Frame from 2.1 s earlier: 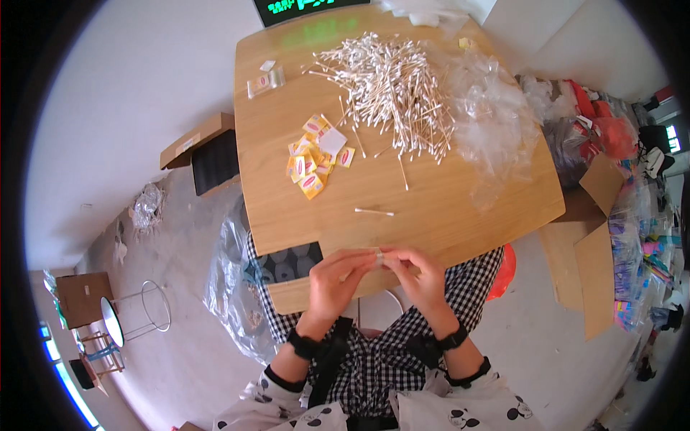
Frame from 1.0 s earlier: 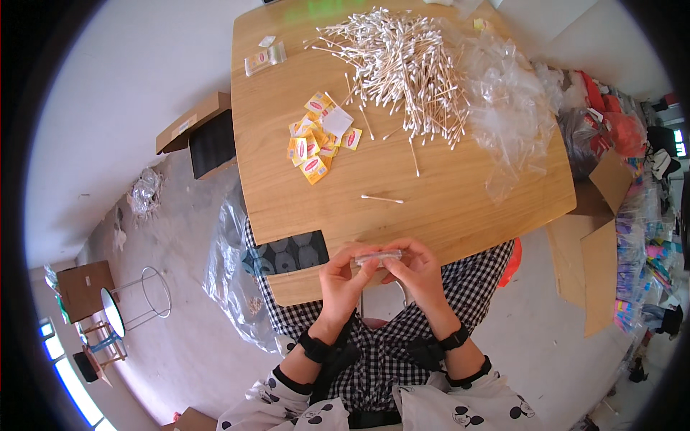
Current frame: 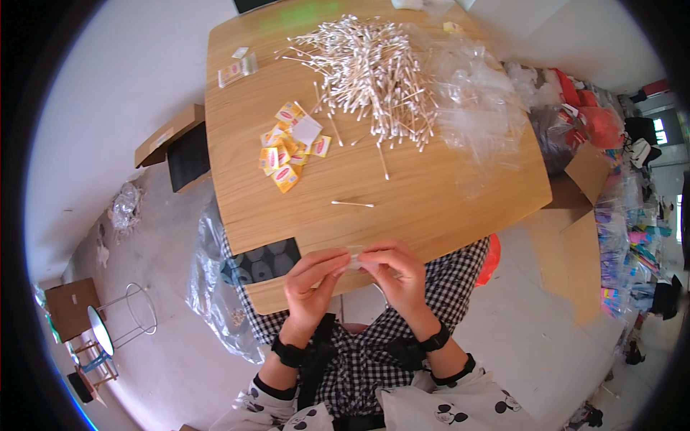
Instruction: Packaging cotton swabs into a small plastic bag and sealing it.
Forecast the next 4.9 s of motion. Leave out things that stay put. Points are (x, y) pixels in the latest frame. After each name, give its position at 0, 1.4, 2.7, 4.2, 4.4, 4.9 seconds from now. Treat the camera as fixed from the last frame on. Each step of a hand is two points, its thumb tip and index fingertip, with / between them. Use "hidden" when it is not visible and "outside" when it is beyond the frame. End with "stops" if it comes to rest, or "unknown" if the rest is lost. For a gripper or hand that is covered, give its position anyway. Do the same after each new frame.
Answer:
small clear bag of cotton swabs: (354, 262) (357, 275) (371, 255) (357, 252) (353, 256) (348, 255)
left hand: (345, 263)/(347, 252) (357, 280)/(355, 271) (346, 255)/(348, 256) (339, 261)/(337, 250) (340, 269)/(340, 256) (347, 273)/(348, 260)
right hand: (368, 255)/(363, 252) (370, 277)/(366, 264) (405, 253)/(413, 218) (370, 235)/(373, 207) (366, 255)/(363, 245) (362, 265)/(362, 261)

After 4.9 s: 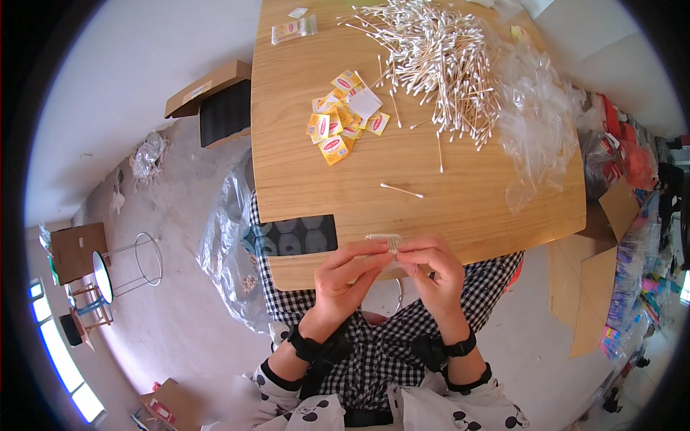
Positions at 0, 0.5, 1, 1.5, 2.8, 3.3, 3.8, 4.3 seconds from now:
small clear bag of cotton swabs: (388, 246) (390, 250) (392, 252) (392, 257) (404, 333) (399, 338) (429, 325) (418, 330)
left hand: (383, 264)/(387, 252) (379, 265)/(383, 256) (377, 268)/(381, 257) (380, 270)/(369, 241) (389, 343)/(393, 318) (395, 354)/(402, 325) (416, 361)/(407, 310) (423, 362)/(409, 298)
right hand: (400, 259)/(402, 255) (396, 261)/(405, 259) (398, 259)/(406, 258) (418, 259)/(422, 257) (444, 341)/(448, 325) (432, 339)/(443, 332) (474, 288)/(455, 304) (425, 281)/(406, 297)

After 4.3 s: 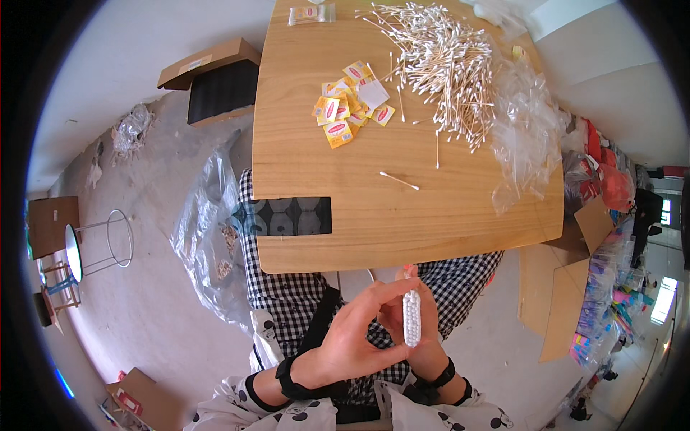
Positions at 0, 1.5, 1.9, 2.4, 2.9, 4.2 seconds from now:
small clear bag of cotton swabs: (412, 316) (427, 294) (430, 295) (434, 298) (423, 288) (401, 268)
left hand: (419, 347)/(409, 281) (422, 334)/(409, 311) (421, 336)/(416, 315) (418, 333)/(412, 315) (416, 331)/(390, 301) (371, 303)/(385, 292)
right hand: (416, 270)/(398, 284) (436, 256)/(425, 270) (446, 259)/(432, 273) (463, 266)/(445, 281) (436, 259)/(417, 265) (403, 289)/(401, 266)

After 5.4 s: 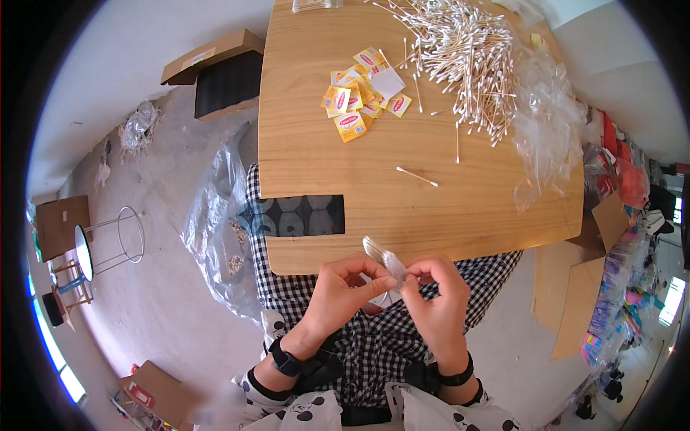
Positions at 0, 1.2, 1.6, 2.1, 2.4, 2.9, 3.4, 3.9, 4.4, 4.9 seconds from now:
small clear bag of cotton swabs: (386, 264) (409, 297) (416, 304) (413, 288) (401, 279) (389, 277) (388, 279) (391, 281) (396, 292) (403, 300)
left hand: (390, 279)/(388, 278) (414, 312)/(378, 297) (420, 320)/(390, 312) (400, 301)/(371, 288) (369, 266)/(362, 257) (363, 261)/(367, 261) (361, 262)/(367, 265) (353, 262)/(352, 257) (365, 290)/(343, 274) (377, 305)/(350, 289)
right hand: (403, 278)/(410, 274) (429, 285)/(433, 276) (426, 291)/(428, 278) (437, 296)/(445, 287) (422, 307)/(436, 288) (396, 299)/(415, 280) (395, 300)/(414, 279) (418, 301)/(431, 294) (429, 313)/(441, 303) (429, 314)/(446, 306)

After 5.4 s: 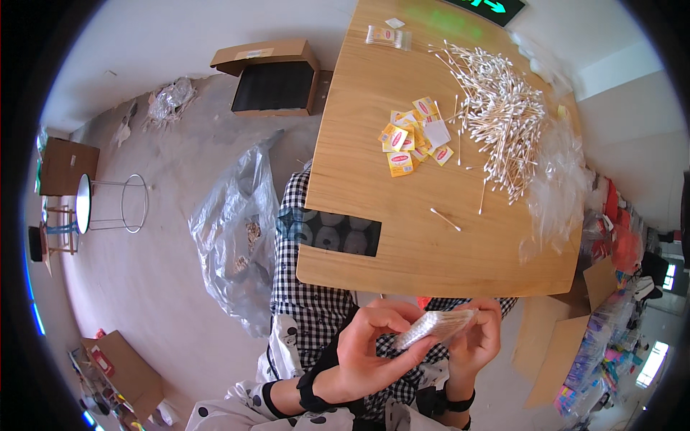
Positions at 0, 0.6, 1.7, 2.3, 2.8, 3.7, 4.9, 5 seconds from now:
small clear bag of cotton swabs: (437, 326) (437, 329) (401, 319) (393, 313) (357, 294) (369, 305) (387, 317) (390, 319)
wooden cotton swab: hidden hidden (428, 332) (465, 335) hidden hidden hidden hidden
wooden cotton swab: (445, 220) (445, 220) (445, 220) (445, 220) (445, 220) (426, 330) (423, 335) (421, 335)
left hand: (430, 345)/(402, 323) (433, 345)/(410, 330) (380, 265)/(391, 287) (374, 261)/(384, 279) (342, 240)/(354, 258) (353, 248)/(364, 267) (367, 258)/(376, 274) (368, 261)/(376, 276)
right hand: (447, 326)/(461, 325) (447, 320)/(460, 321) (438, 339)/(448, 335) (500, 337)/(498, 332) (550, 354)/(553, 352) (449, 331)/(451, 318) (425, 352)/(432, 335) (428, 346)/(431, 334)

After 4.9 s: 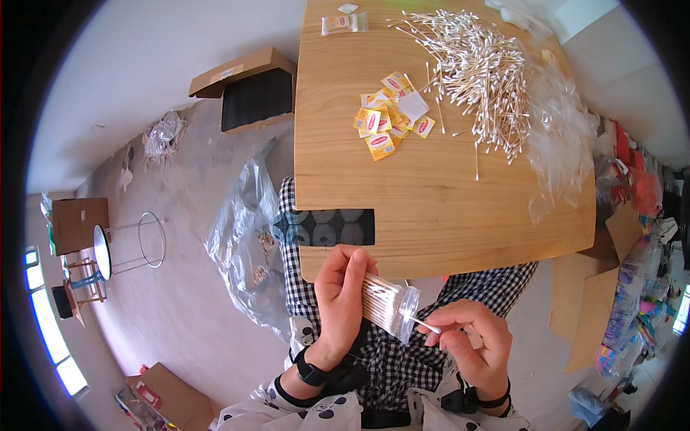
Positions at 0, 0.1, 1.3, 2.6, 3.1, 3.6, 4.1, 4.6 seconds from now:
small clear bag of cotton swabs: (388, 306) (391, 307) (395, 303) (426, 250) (427, 257) (422, 267) stops
left hand: (358, 250)/(371, 264) (359, 253)/(372, 266) (358, 253)/(379, 263) (424, 270)/(432, 260) (409, 265)/(416, 256) (408, 275)/(412, 261) (411, 272)/(414, 261) (405, 269)/(415, 257)
right hand: (428, 339)/(432, 320) (432, 332)/(433, 319) (406, 320)/(427, 294) (445, 259)/(445, 257) (440, 262)/(442, 259) (436, 267)/(434, 259) (434, 265)/(426, 257) (443, 262)/(427, 256)

